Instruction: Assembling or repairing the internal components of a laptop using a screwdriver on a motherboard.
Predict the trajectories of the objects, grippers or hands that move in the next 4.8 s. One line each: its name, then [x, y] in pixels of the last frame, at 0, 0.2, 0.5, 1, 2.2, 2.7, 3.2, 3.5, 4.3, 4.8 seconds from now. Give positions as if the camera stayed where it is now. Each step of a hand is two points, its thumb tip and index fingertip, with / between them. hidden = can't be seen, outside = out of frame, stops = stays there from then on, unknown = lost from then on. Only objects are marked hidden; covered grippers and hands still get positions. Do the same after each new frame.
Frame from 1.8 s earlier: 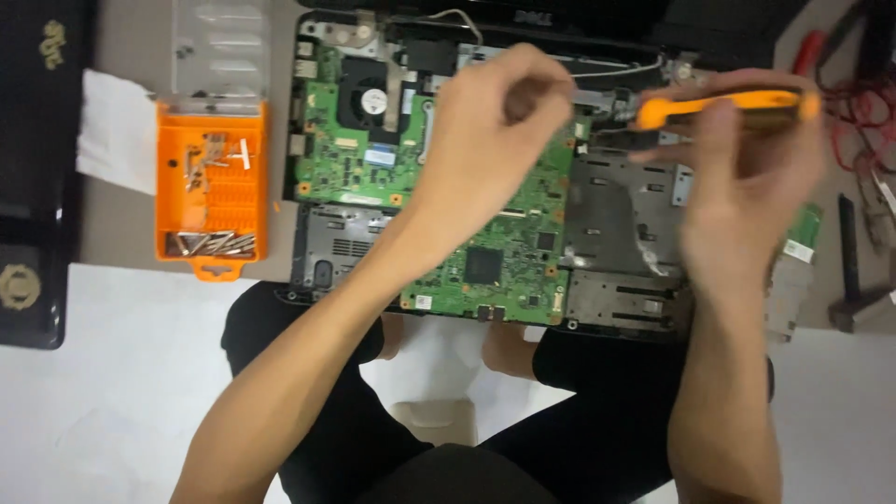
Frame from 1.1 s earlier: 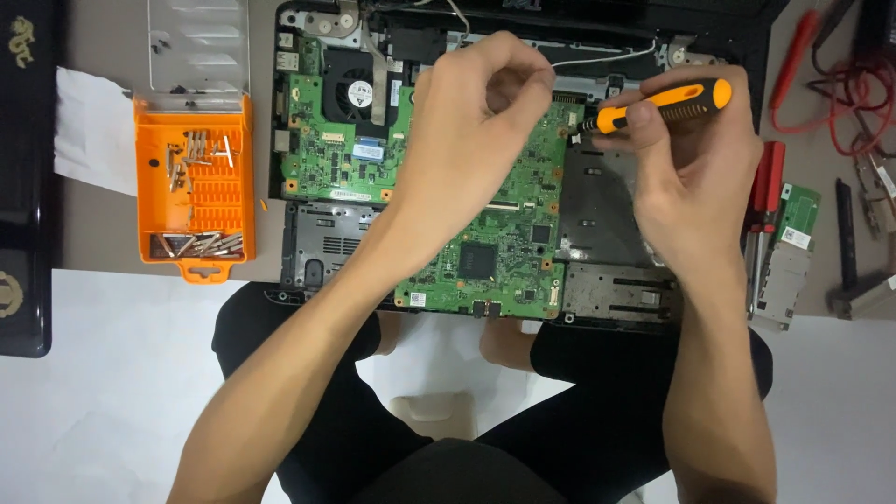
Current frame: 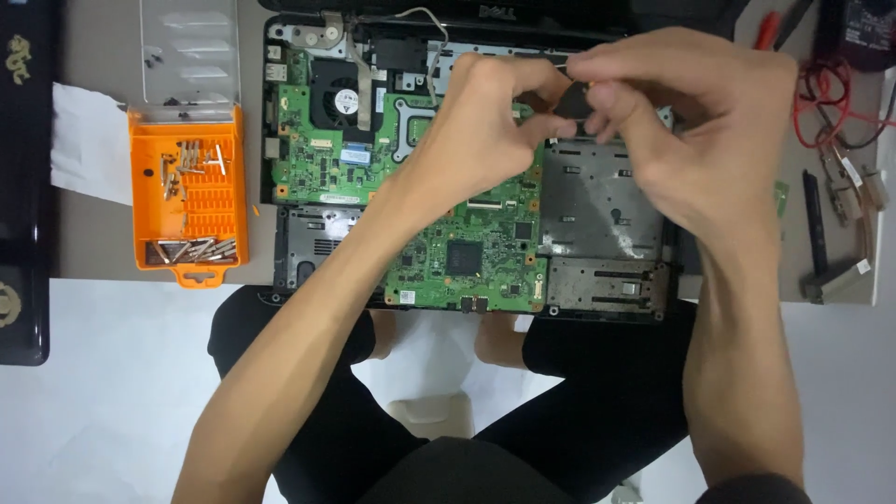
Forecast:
orange and black screwdriver: [571, 101] [570, 98] [583, 83] [589, 87] hidden [652, 35] [682, 50] [640, 88] [607, 103] [613, 110]
left hand: [571, 122]/[564, 119] [590, 126]/[584, 102] [585, 115]/[597, 78] [570, 129]/[603, 87] [529, 75]/[552, 63] [514, 92]/[544, 85] [415, 108]/[446, 151] [146, 294]/[191, 279] [98, 249]/[108, 243] [105, 254]/[114, 238]
right hand: [597, 67]/[576, 71] [573, 71]/[576, 69] [554, 60]/[591, 57] [569, 65]/[624, 80] unknown

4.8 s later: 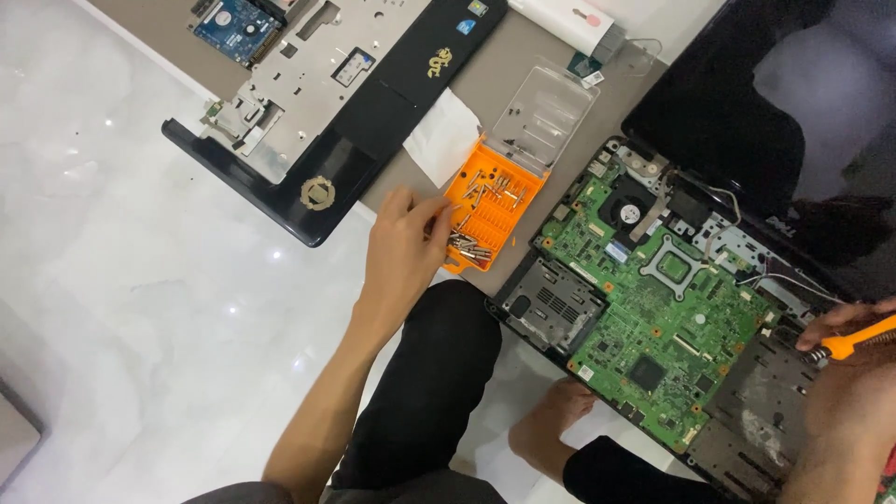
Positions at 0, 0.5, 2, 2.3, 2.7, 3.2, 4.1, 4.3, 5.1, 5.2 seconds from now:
orange and black screwdriver: [857, 340] [858, 344] outside outside outside outside outside outside outside outside
left hand: [449, 211]/[450, 202] [465, 245]/[459, 255] [837, 356]/[836, 360] [825, 356]/[828, 357] [819, 355]/[819, 359] [772, 324]/[776, 326] [796, 338]/[823, 329] [807, 323]/[808, 299] [778, 335]/[789, 330] [778, 335]/[789, 330]
right hand: outside/[870, 305] outside/[872, 310] outside outside outside [881, 332]/outside [882, 329]/[874, 331] outside [856, 317]/outside [835, 315]/[889, 338]

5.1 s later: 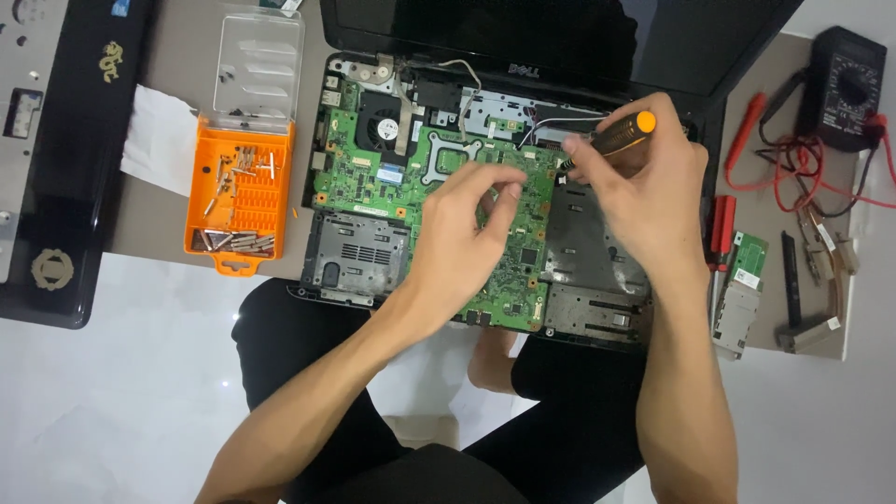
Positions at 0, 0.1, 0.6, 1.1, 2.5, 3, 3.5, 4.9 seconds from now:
orange and black screwdriver: [613, 140] [608, 142] [598, 141] [604, 148] [585, 137] [591, 139] [609, 155] [602, 143]
left hand: [513, 192]/[526, 182] [515, 192]/[528, 182] [631, 162]/[635, 131] [610, 174]/[614, 90] [570, 158]/[576, 164] [571, 166]/[588, 165] [573, 176]/[585, 179] [554, 127]/[574, 122]
right hand: [566, 140]/[602, 132] [556, 146]/[604, 144] [594, 159]/[602, 166] [615, 128]/[611, 125] [619, 120]/[597, 101] [580, 130]/[596, 121] [579, 112]/[633, 164] [593, 129]/[592, 112]

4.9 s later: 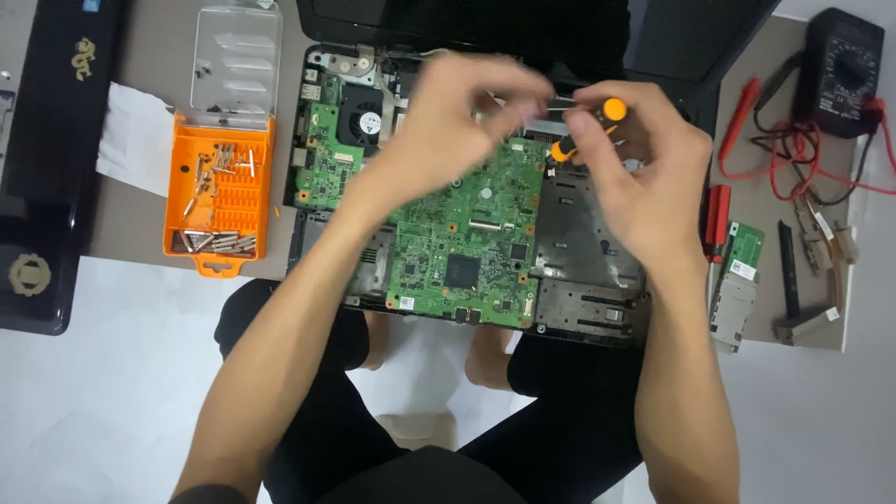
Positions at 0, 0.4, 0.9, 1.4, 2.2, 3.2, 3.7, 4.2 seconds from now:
left hand: [535, 115]/[556, 108] [597, 273]/[684, 298] [568, 317]/[651, 305] [554, 148]/[570, 116] [542, 158]/[540, 171] [552, 144]/[532, 157] [496, 160]/[567, 120] [499, 158]/[516, 171]
right hand: [575, 115]/[575, 97] [580, 109]/[579, 95] [566, 105]/[570, 99] [542, 132]/[586, 147] [604, 113]/[603, 79] [596, 96]/[623, 90] [591, 107]/[581, 98] [583, 97]/[615, 118]

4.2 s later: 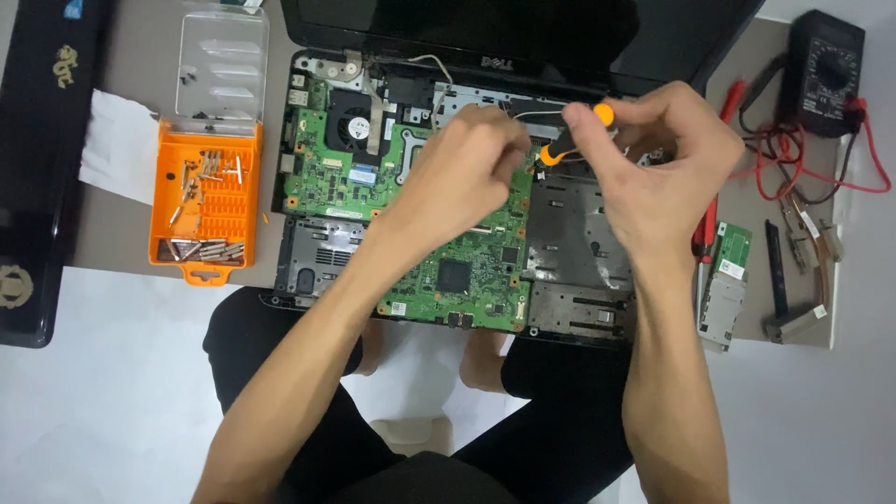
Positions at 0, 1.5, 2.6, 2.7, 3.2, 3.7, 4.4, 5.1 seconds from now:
left hand: [492, 162]/[509, 176] [484, 171]/[501, 179] [551, 159]/[567, 120] [561, 163]/[570, 117] [565, 147]/[590, 125] [583, 187]/[580, 151] [538, 155]/[569, 151] [559, 161]/[584, 129]
right hand: [575, 102]/[606, 123] [573, 115]/[619, 163] [582, 110]/[569, 100] [580, 114]/[578, 104] [569, 113]/[593, 108] [549, 124]/[571, 114] [566, 123]/[566, 116] [567, 126]/[577, 104]

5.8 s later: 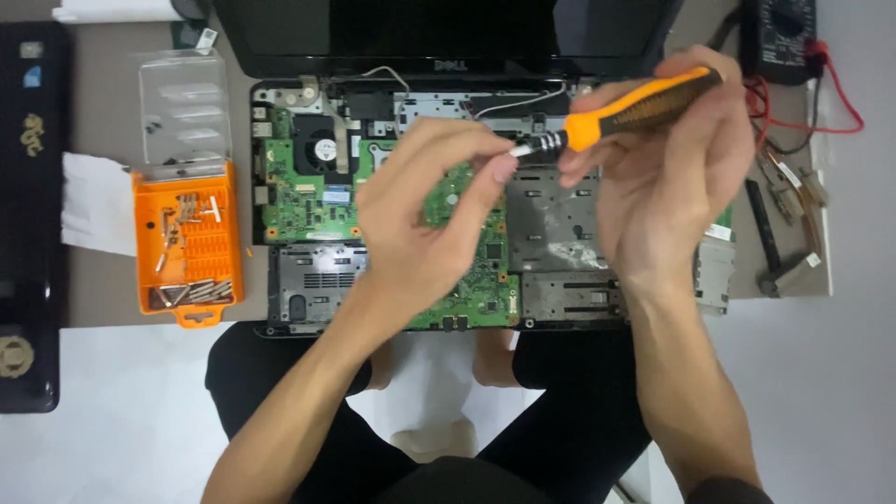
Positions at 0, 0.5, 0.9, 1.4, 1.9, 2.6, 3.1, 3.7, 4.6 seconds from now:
orange and black screwdriver: [623, 113] [625, 125] [627, 133] [611, 134] [604, 136] [516, 170] [517, 172] [601, 102] [545, 117]
tiny screw: hidden [503, 171] [504, 183] [501, 182] [503, 188] [530, 224] [537, 228] hidden hidden
left hand: [511, 161]/[514, 149] [496, 173]/[506, 161] [496, 187]/[504, 170] [494, 187]/[501, 170] [498, 193]/[500, 174] [519, 208]/[511, 204] [526, 215]/[518, 208] [476, 156]/[485, 149] [453, 156]/[461, 164]
right hand: [713, 95]/[657, 79] [725, 105]/[667, 80] [717, 119]/[655, 80] [696, 106]/[638, 81] [673, 108]/[633, 78] [506, 159]/[482, 119] [504, 160]/[481, 121] [661, 84]/[629, 56] [518, 128]/[537, 108]

